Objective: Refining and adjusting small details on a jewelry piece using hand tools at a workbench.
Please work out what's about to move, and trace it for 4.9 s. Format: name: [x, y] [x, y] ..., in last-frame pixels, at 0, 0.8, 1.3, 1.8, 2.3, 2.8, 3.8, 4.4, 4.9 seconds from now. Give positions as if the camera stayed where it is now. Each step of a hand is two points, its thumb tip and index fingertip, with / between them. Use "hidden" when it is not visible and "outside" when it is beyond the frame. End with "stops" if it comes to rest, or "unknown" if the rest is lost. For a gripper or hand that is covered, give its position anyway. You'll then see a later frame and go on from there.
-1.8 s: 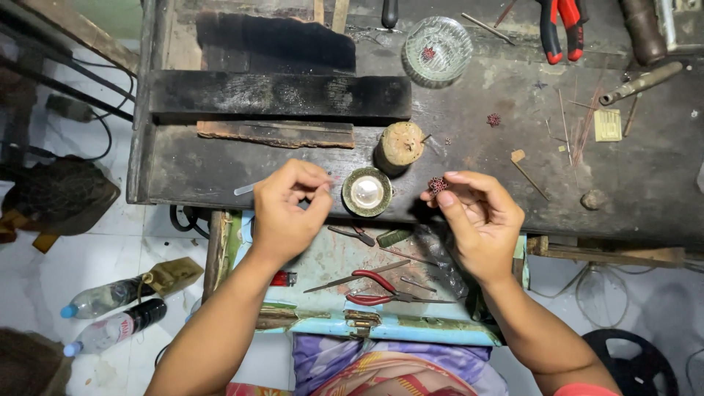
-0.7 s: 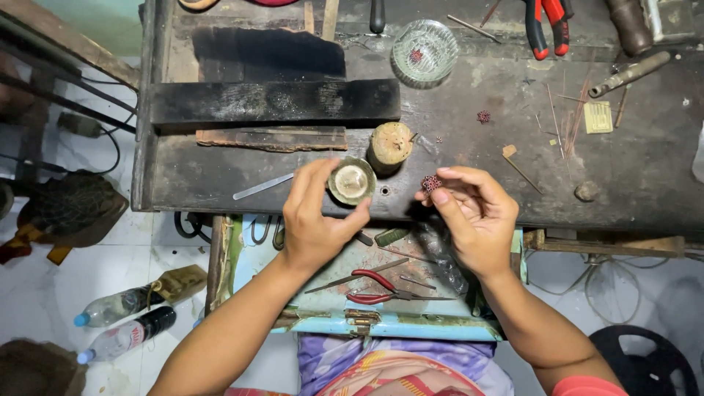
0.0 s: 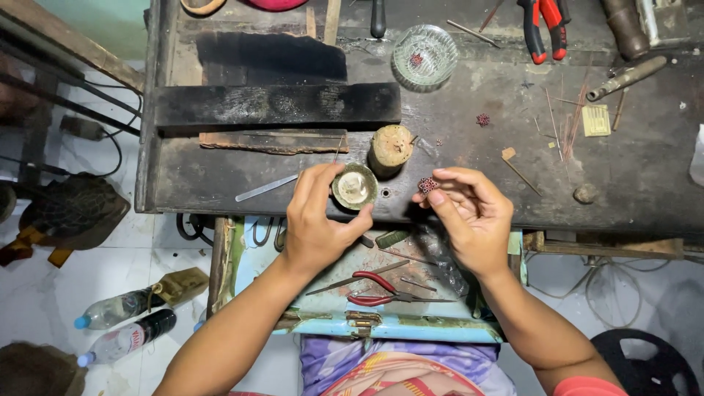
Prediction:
small round green cup: [354, 187] [355, 199] [358, 203] [370, 200] stops
small reddish filigree jewelry piece: [427, 185] [419, 190] [406, 199] [404, 194] [406, 194] [407, 193] [405, 196] [407, 197] [404, 212]
thin red-handled applicator stick: hidden hidden hidden hidden [346, 194] [354, 198] [357, 197] [353, 207] [364, 224]
left hand: [369, 202]/[343, 167] [371, 213]/[346, 179] [374, 218]/[347, 184] [365, 205]/[351, 180] [339, 195]/[346, 192] [345, 199]/[348, 199] [348, 198]/[351, 198] [348, 204]/[350, 208] [352, 223]/[353, 225]
right hand: [434, 192]/[439, 172] [425, 195]/[426, 178] [412, 205]/[413, 191] [413, 200]/[412, 184] [413, 199]/[415, 179] [412, 199]/[412, 184] [406, 205]/[407, 187] [413, 203]/[411, 188] [406, 214]/[406, 205]

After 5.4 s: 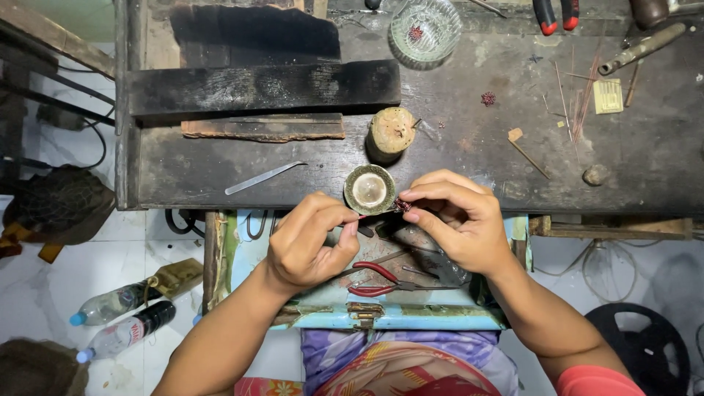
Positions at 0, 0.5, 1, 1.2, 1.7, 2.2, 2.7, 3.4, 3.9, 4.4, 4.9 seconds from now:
small reddish filigree jewelry piece: [403, 205] [402, 205] [401, 206] [402, 204] [403, 205] [407, 193] [412, 186] [406, 195] [404, 197] [404, 196] [406, 191]
thin red-handled applicator stick: [367, 216] [369, 215] [369, 216] [371, 216] [371, 216] [345, 190] [349, 192] [372, 209] [373, 208] [375, 207] [345, 196]
left hand: [353, 219]/[357, 219] [354, 219]/[358, 219] [356, 218]/[358, 220] [359, 218]/[360, 222] [357, 219]/[360, 224] [334, 188]/[333, 192] [340, 191]/[340, 196] [356, 212]/[359, 214] [358, 210]/[360, 212] [356, 212]/[360, 214] [339, 193]/[341, 197]
right hand: [405, 209]/[405, 199] [403, 211]/[404, 201] [404, 210]/[404, 200] [404, 211]/[405, 199] [403, 211]/[407, 202] [409, 200]/[412, 187] [414, 194]/[420, 175] [408, 205]/[416, 184] [404, 209]/[412, 188] [406, 208]/[414, 186] [412, 198]/[415, 180]

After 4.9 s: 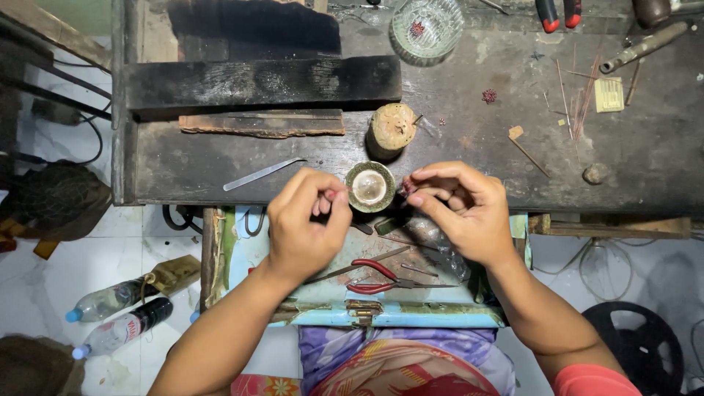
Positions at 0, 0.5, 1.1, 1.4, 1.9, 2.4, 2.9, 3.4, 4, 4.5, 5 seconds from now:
small reddish filigree jewelry piece: [407, 188] [408, 178] [407, 180] [406, 180] [403, 187] [400, 198] [399, 200] [399, 200] [397, 201] [408, 181] [404, 185]
thin red-handled applicator stick: [345, 192] [352, 183] [353, 184] [357, 187] [355, 198] [366, 204] [367, 207] [371, 206] [372, 208] [351, 187] [353, 191]
left hand: [340, 189]/[341, 193] [342, 182]/[343, 186] [345, 185]/[346, 188] [346, 188]/[349, 191] [348, 195]/[352, 199] [354, 204]/[357, 208] [359, 206]/[362, 209] [358, 208]/[364, 211] [359, 211]/[365, 214] [340, 187]/[339, 190] [343, 191]/[344, 196]
right hand: [412, 195]/[416, 177] [411, 187]/[415, 167] [411, 191]/[414, 170] [410, 192]/[412, 170] [408, 187]/[403, 175] [404, 195]/[400, 190] [406, 195]/[399, 192] [405, 195]/[399, 192] [404, 197]/[395, 194] [417, 185]/[414, 173] [412, 189]/[413, 175]

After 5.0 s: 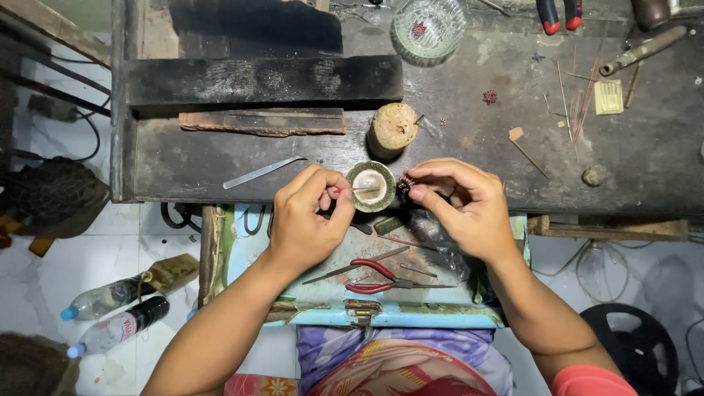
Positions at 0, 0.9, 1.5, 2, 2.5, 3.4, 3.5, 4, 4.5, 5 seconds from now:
small reddish filigree jewelry piece: [405, 185] [402, 192] [402, 192] [405, 190] [390, 193] hidden hidden hidden [338, 76] [338, 76]
thin red-handled applicator stick: [354, 190] [374, 199] [376, 198] [356, 189] stops
left hand: [344, 190]/[345, 195] [361, 202]/[365, 204] [360, 201]/[363, 204] [349, 185]/[346, 180] [385, 210]/[386, 203] [295, 104]/[299, 102] [310, 88]/[316, 86] [331, 85]/[332, 92] [339, 91]/[320, 75] [342, 89]/[328, 75]
right hand: [413, 189]/[414, 174] [406, 201]/[409, 187] [405, 203]/[409, 189] [409, 197]/[410, 180] [395, 201]/[399, 196] [392, 197]/[392, 190] [394, 193]/[394, 189] [388, 196]/[389, 185] [371, 208]/[397, 173] [361, 208]/[391, 172]

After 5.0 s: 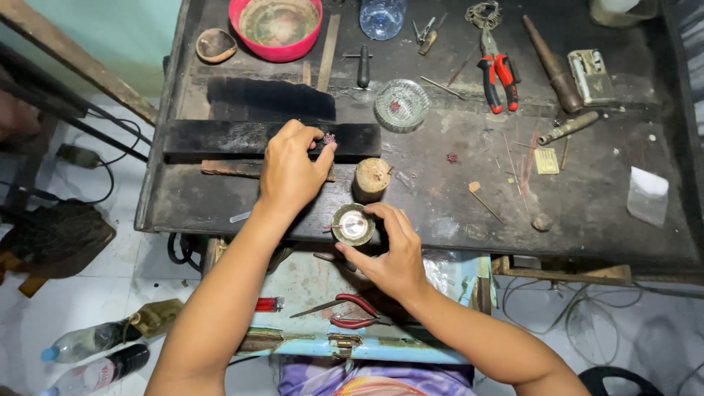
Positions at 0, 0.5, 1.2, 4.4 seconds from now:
small round green cup: [353, 224] [420, 220] [436, 62] [456, 62]
left hand: [331, 148]/[320, 138] [312, 176]/[314, 175] [328, 185]/[328, 179] unknown
right hand: [341, 243]/[367, 212] [412, 242]/[442, 208] [420, 74]/[455, 51] outside

